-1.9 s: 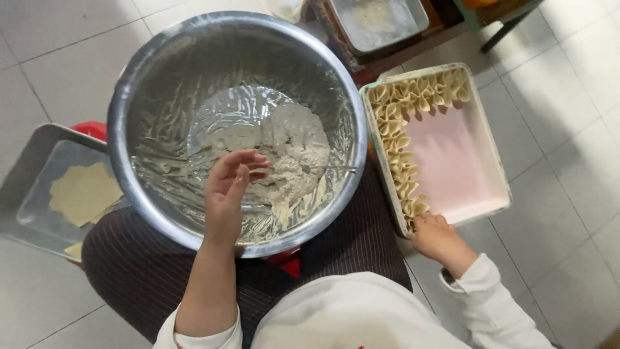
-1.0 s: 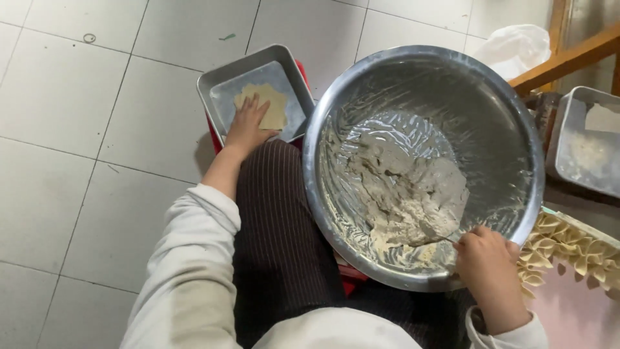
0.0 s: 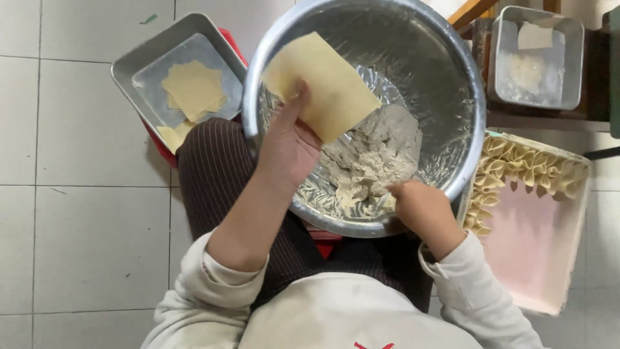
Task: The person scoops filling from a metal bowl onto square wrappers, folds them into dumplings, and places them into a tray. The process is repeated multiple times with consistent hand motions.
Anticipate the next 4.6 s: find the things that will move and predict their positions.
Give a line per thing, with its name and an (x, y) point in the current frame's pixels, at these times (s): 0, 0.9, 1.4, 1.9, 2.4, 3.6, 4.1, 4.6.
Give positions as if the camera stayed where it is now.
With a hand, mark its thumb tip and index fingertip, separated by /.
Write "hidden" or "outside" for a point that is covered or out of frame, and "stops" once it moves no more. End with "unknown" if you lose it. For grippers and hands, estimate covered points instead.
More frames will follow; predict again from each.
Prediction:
small metal spoon: (384, 188) (375, 197) (368, 203) (369, 207) (394, 174) (401, 181) hidden hidden
square yellow dumpling wrapper: (322, 87) (314, 105) (305, 99) (321, 112) (371, 162) (352, 135) (377, 154) (390, 163)
left hand: (300, 86)/(301, 77) (303, 100)/(304, 96) (298, 104)/(300, 102) (308, 105)/(312, 111) (356, 127)/(362, 144) (324, 116)/(350, 121) (357, 128)/(383, 136) (366, 138)/(388, 155)
right hand: (397, 195)/(390, 193) (380, 199)/(372, 194) (377, 207)/(368, 201) (389, 213)/(379, 203) (415, 190)/(413, 179) (411, 188)/(403, 187) (388, 176)/(392, 171) (401, 164)/(414, 157)

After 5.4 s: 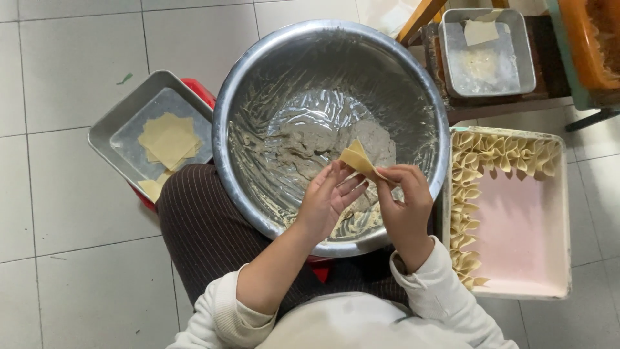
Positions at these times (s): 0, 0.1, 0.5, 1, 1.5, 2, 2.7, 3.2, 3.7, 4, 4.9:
small metal spoon: hidden hidden hidden (395, 204) (395, 204) (395, 204) (395, 204) (367, 194) (368, 194) (369, 196) (374, 191)
square yellow dumpling wrapper: (361, 162) (362, 161) (375, 169) (371, 191) (448, 211) (496, 270) (485, 282) hidden hidden hidden hidden
left hand: (334, 163)/(349, 157) (348, 171)/(349, 153) (367, 192)/(367, 175) (363, 196)/(360, 187) (361, 203)/(380, 183) (349, 194)/(361, 176) (209, 116)/(202, 101) (192, 166)/(172, 141) (176, 156)/(172, 143) (168, 155)/(168, 153) (180, 159)/(174, 138)
right hand: (377, 173)/(380, 171) (376, 176)/(378, 174) (378, 181)/(386, 183) (371, 202)/(397, 180) (433, 228)/(441, 212) (496, 277)/(488, 269) (481, 240)/(477, 234) (375, 211)/(374, 194) (386, 200)/(382, 210) (387, 202)/(380, 206) (388, 203)/(386, 197)

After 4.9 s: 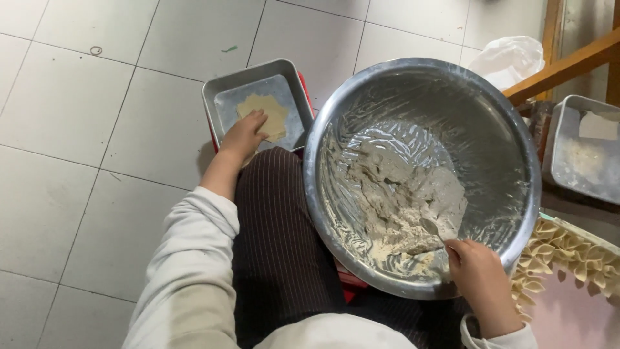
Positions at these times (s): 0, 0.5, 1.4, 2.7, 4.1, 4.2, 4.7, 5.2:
small metal spoon: (438, 236) (433, 232) (440, 235) (437, 231) (442, 215) (445, 213) (450, 227) hidden
square yellow dumpling wrapper: (263, 117) (262, 114) (242, 96) (325, 77) (422, 198) (421, 198) (401, 174) (432, 199)
left hand: (265, 134)/(266, 114) (269, 132)/(265, 114) (226, 95)/(230, 89) (312, 78)/(320, 82) (420, 163)/(419, 188) (414, 166)/(422, 189) (385, 148)/(404, 158) (415, 162)/(442, 171)
right hand: (446, 252)/(445, 246) (440, 249)/(439, 243) (449, 251)/(447, 245) (458, 246)/(444, 240) (458, 236)/(457, 224) (463, 236)/(461, 223) (463, 250)/(454, 240) (440, 224)/(445, 220)

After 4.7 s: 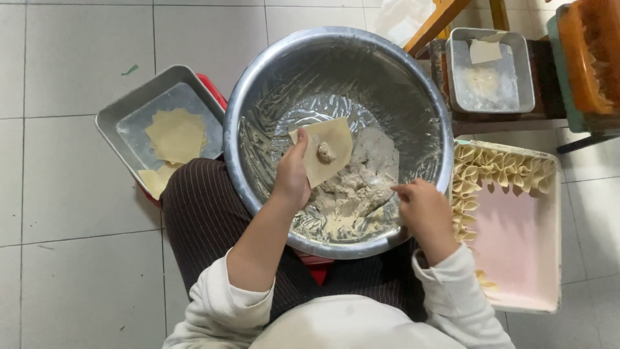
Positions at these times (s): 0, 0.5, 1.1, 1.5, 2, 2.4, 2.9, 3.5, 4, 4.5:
small metal spoon: (385, 185) hidden hidden hidden hidden hidden (397, 203) (397, 203) (397, 203) (382, 199)
square yellow dumpling wrapper: (324, 151) (352, 166) (380, 155) (390, 167) (374, 184) (388, 200) (456, 207) (501, 283) (488, 284) hidden
left hand: (298, 131)/(322, 135) (326, 137)/(356, 137) (358, 163)/(366, 150) (387, 196)/(382, 174) (365, 184)/(366, 175) (377, 206)/(376, 197) (373, 184)/(383, 175) (360, 179)/(367, 176) (323, 145)/(327, 138) (205, 134)/(188, 130)
right hand: (401, 201)/(391, 195) (364, 187)/(366, 183) (389, 178)/(402, 169) (399, 180)/(412, 176) (378, 206)/(407, 185) (385, 212)/(367, 211) (436, 211)/(444, 196) (499, 287)/(488, 284) (488, 279)/(490, 281) (390, 213)/(394, 205)

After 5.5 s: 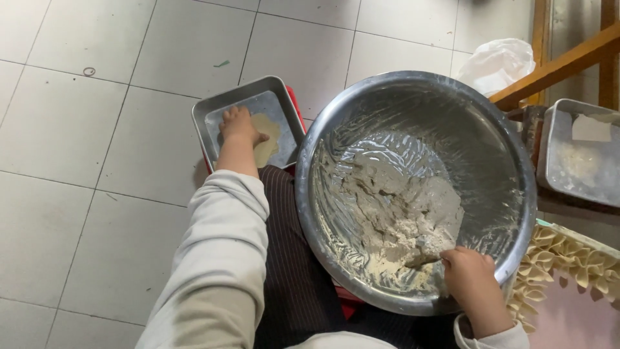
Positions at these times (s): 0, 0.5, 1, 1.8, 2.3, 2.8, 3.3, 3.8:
small metal spoon: (432, 249) (433, 250) (434, 252) (441, 253) (415, 273) (443, 250) (429, 235) (441, 244)
square yellow dumpling wrapper: (259, 138) (258, 139) (260, 140) (262, 125) (337, 154) (393, 189) (415, 221) (387, 191)
left hand: (269, 138)/(244, 112) (270, 140)/(239, 109) (268, 138)/(251, 125) (215, 120)/(240, 99) (312, 143)/(328, 138) (380, 166)/(380, 181) (391, 187)/(414, 202) (361, 170)/(384, 176)
right hand: (449, 261)/(438, 263) (446, 268)/(438, 273) (447, 268)/(439, 276) (448, 265)/(441, 264) (429, 282)/(421, 277) (467, 277)/(456, 261) (452, 263)/(444, 245) (450, 257)/(441, 251)

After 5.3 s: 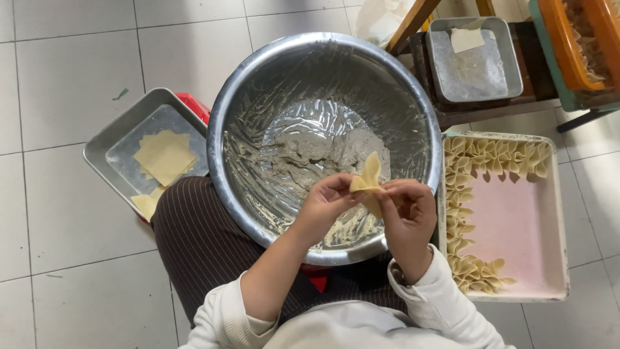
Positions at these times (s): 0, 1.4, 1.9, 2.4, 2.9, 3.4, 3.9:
small metal spoon: hidden (386, 202) (386, 202) (386, 202) (386, 202) (375, 204) (367, 198)
square yellow dumpling wrapper: (368, 182) (339, 220) (510, 224) (514, 274) (514, 277) hidden hidden
left hand: (362, 200)/(361, 183) (320, 167)/(344, 164) (310, 163)/(334, 162) (284, 156)/(300, 156) (177, 123)/(181, 115) (178, 156)/(147, 146) (165, 160)/(126, 157)
right hand: (378, 188)/(392, 193) (338, 226)/(331, 221) (487, 229)/(492, 217) (509, 271)/(499, 270) (525, 240)/(513, 243) (384, 193)/(387, 189) (374, 208)/(373, 196)

